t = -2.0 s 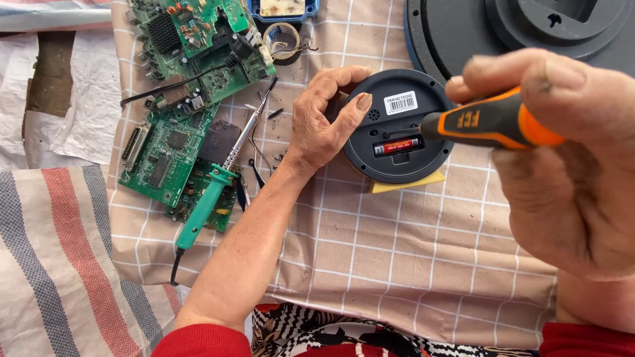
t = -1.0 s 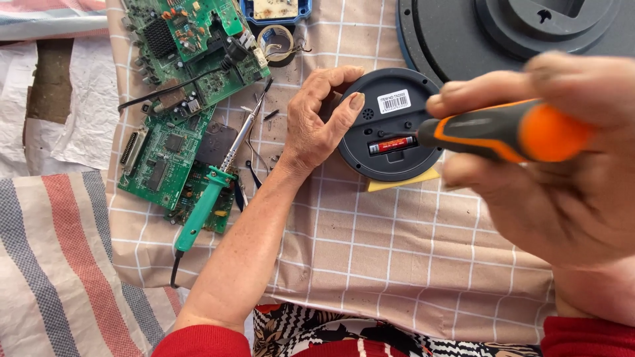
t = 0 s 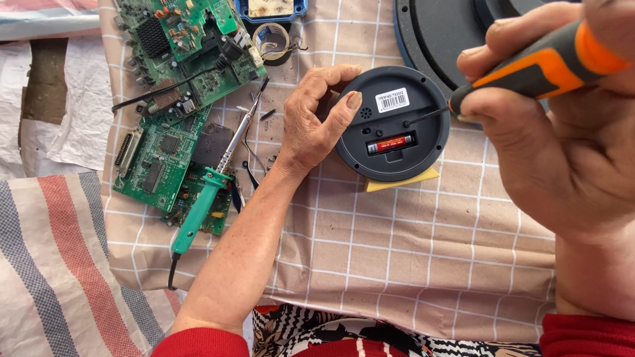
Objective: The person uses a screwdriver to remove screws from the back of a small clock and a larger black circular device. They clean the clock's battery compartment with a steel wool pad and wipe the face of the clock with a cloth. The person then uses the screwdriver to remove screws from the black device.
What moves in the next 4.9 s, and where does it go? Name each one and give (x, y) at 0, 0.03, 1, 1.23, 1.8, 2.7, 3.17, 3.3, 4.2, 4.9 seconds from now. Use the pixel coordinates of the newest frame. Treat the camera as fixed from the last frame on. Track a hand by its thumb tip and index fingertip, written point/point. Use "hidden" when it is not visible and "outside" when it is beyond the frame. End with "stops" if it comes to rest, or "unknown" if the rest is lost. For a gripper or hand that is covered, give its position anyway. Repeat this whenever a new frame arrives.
orange and black screwdriver: (496, 87) (495, 89) (514, 95) (504, 105) (500, 100) (512, 108) (471, 122) (472, 124) (475, 130) (469, 115)
right hand: (480, 91)/(572, 17) (494, 94)/(570, 22) (581, 58)/(575, 9) (589, 53)/(551, 29) (506, 120)/(546, 47) (516, 98)/(561, 27) (467, 140)/(512, 62) (467, 143)/(519, 59) (475, 166)/(533, 79) (475, 137)/(494, 66)

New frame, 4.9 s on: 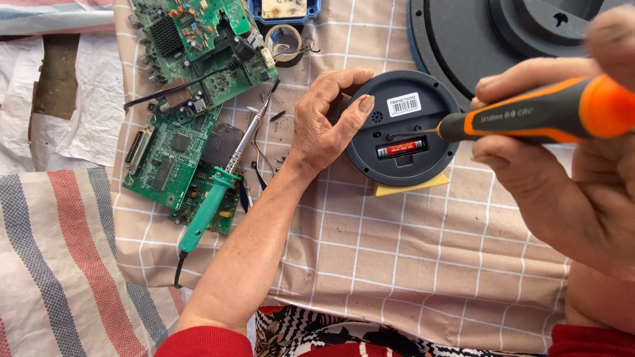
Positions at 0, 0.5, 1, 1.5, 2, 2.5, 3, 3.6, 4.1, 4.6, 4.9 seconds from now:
orange and black screwdriver: (484, 122) (492, 112) (477, 105) (459, 126) (464, 125) (475, 124) (465, 137) outside (598, 256) (577, 246) (577, 246)
dark multicolored scouring cloth: outside outside outside outside outside outside outside outside outside outside (634, 183)
left hand: (368, 101)/(369, 78) (369, 100)/(369, 78) (368, 99)/(368, 75) (369, 100)/(369, 77) (368, 100)/(368, 76) (368, 101)/(369, 76) (367, 99)/(368, 78) (363, 94)/(363, 70) (376, 103)/(373, 81) outside/(406, 336) outside
right hand: (489, 144)/(512, 73) (554, 130)/(615, 43) (558, 126)/(577, 51) (513, 150)/(563, 97) (515, 146)/(546, 91) (490, 158)/(587, 79) (480, 167)/(564, 100) outside (594, 271)/outside outside outside

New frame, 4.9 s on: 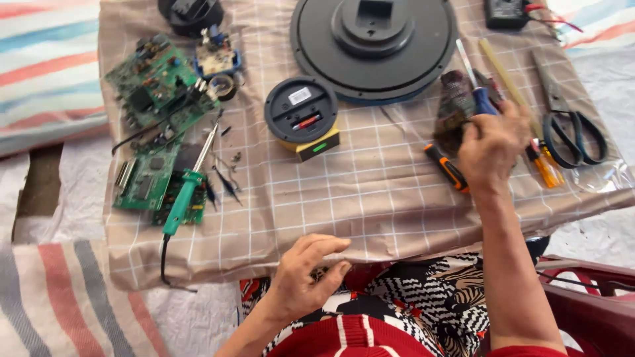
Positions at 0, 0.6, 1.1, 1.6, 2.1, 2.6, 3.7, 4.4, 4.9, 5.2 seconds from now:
small yellow clock with black back: (302, 114) (302, 114) (302, 114) (302, 114) (302, 114) (302, 114) (320, 130) (325, 151) stops
dark multicolored scouring cloth: (454, 111) (335, 215) (360, 235) (357, 237) (337, 271) (350, 253) (371, 158) (326, 126) (305, 131) (349, 124)
left hand: (345, 266)/(347, 244) (332, 238)/(323, 199) (332, 286)/(344, 276) (347, 252)/(346, 241) (315, 256)/(333, 267) (344, 268)/(342, 225) (289, 126)/(281, 111) (285, 137)/(290, 117) stops
right hand: (471, 127)/(475, 119) (346, 250)/(347, 235) (384, 230)/(375, 222) (364, 258)/(368, 240) (411, 238)/(392, 197) (363, 252)/(360, 249) (358, 165)/(367, 141) (330, 138)/(323, 120) (308, 146)/(300, 140) (353, 132)/(349, 128)

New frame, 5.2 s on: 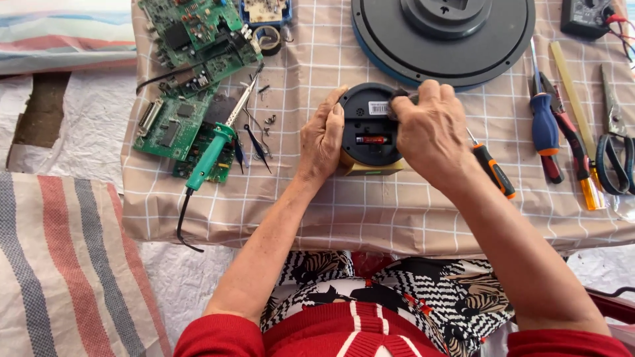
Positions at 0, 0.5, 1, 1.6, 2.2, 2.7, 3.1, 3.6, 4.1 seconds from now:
dark multicolored scouring cloth: (404, 104) (363, 136) (363, 130) (389, 115) (416, 120) (387, 151) (389, 155) (403, 88) (346, 101)
left hand: (337, 105)/(345, 86) (336, 108)/(345, 86) (336, 108)/(345, 88) (335, 107)/(345, 86) (337, 107)/(345, 86) (335, 112)/(344, 90) (336, 111)/(345, 91) (336, 111)/(344, 92) (331, 112)/(343, 99)
right hand: (406, 113)/(401, 108) (366, 150)/(351, 138) (373, 144)/(348, 139) (394, 137)/(379, 127) (424, 132)/(412, 123) (391, 148)/(382, 155) (397, 171)/(380, 150) (402, 100)/(398, 83) (349, 126)/(340, 107)

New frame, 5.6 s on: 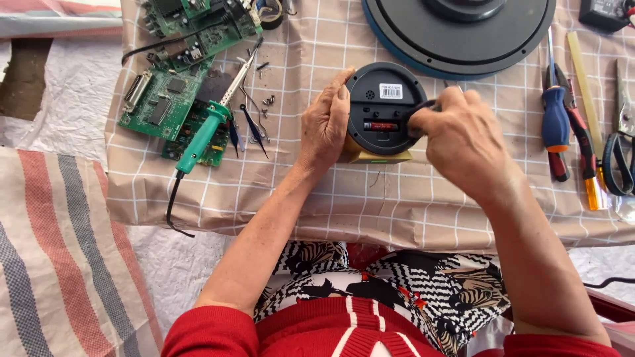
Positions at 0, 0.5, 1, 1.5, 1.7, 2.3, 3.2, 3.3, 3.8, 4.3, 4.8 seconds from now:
dark multicolored scouring cloth: (419, 118) (418, 96) (402, 125) (398, 90) (403, 74) (370, 117) (400, 102) (407, 107) (448, 143) (442, 146) (439, 142)
right hand: (432, 116)/(412, 119) (426, 99)/(416, 91) (413, 136)/(390, 124) (409, 103)/(389, 87) (414, 93)/(394, 72) (386, 124)/(358, 102) (409, 113)/(394, 109) (418, 116)/(405, 105) (441, 145)/(468, 116) (425, 155)/(465, 128) (429, 154)/(456, 131)

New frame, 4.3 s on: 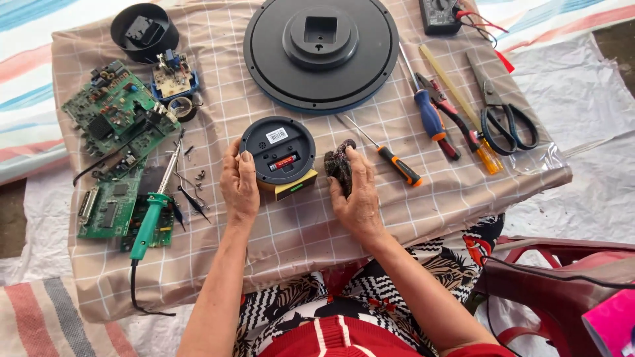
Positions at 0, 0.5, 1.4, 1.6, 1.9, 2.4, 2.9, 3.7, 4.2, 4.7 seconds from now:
small yellow clock with black back: (279, 153) (280, 152) (282, 152) (281, 153) (279, 156) (275, 157) (280, 152) (275, 151) (270, 183) (260, 173)
dark multicolored scouring cloth: (339, 167) (337, 165) (337, 168) (337, 169) (351, 152) (344, 203) (365, 194) (367, 172) (344, 158) (344, 158)
left hand: (246, 152)/(242, 138) (250, 153)/(247, 138) (254, 152)/(249, 139) (252, 153)/(247, 140) (250, 155)/(244, 140) (250, 156)/(244, 141) (253, 154)/(246, 139) (254, 149)/(247, 135) (230, 183)/(231, 170) (218, 179)/(222, 166)
right hand: (330, 178)/(346, 148) (332, 176)/(342, 152) (334, 177)/(338, 155) (335, 178)/(338, 157) (357, 163)/(345, 156) (348, 210)/(346, 196) (359, 204)/(369, 183) (357, 181)/(368, 160) (288, 232)/(269, 193) (283, 213)/(280, 173)

